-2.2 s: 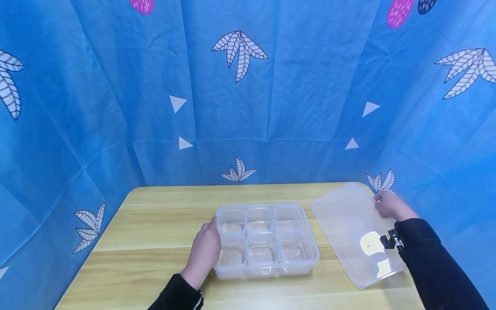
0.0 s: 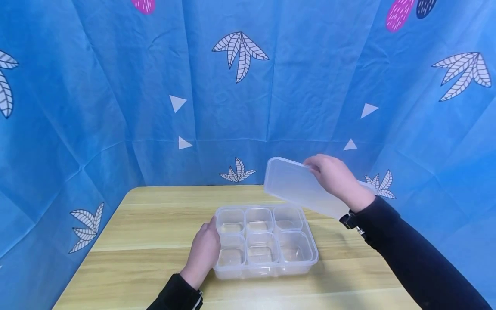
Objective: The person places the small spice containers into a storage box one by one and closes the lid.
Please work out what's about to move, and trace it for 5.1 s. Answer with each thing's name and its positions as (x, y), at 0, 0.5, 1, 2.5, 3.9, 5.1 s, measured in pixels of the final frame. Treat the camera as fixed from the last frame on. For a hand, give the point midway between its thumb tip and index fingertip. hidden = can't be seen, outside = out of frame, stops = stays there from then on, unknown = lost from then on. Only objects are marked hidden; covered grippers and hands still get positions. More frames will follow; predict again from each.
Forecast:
translucent plastic box lid: (314, 188) (294, 189) (279, 204) (271, 230) stops
left hand: (209, 224) (209, 224) (210, 223) (209, 223) (209, 223) (211, 209)
right hand: (302, 168) (279, 177) (265, 206) (259, 257) (259, 264) (293, 225)

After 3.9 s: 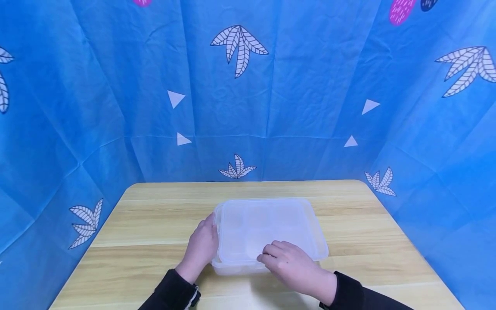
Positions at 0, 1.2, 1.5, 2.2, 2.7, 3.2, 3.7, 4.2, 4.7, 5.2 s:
left hand: (208, 220) (209, 207) (212, 206) (220, 214) (220, 219) (218, 220) (218, 220) (216, 219) (213, 217) (209, 216)
right hand: (257, 262) (291, 223) (300, 214) (310, 213) (310, 216) (311, 217) (311, 216) (310, 215) (307, 214) (303, 213)

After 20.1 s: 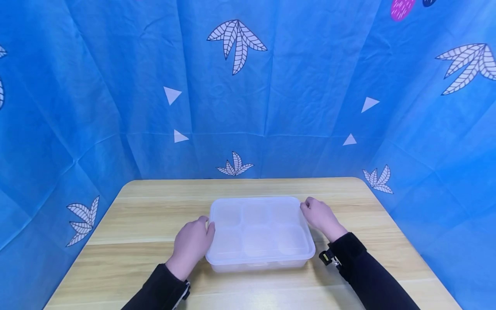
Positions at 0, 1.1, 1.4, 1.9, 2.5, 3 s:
left hand: (204, 222) (204, 254) (204, 251) (201, 235) (201, 227) (206, 217)
right hand: (300, 207) (286, 198) (286, 199) (292, 204) (301, 213) (308, 225)

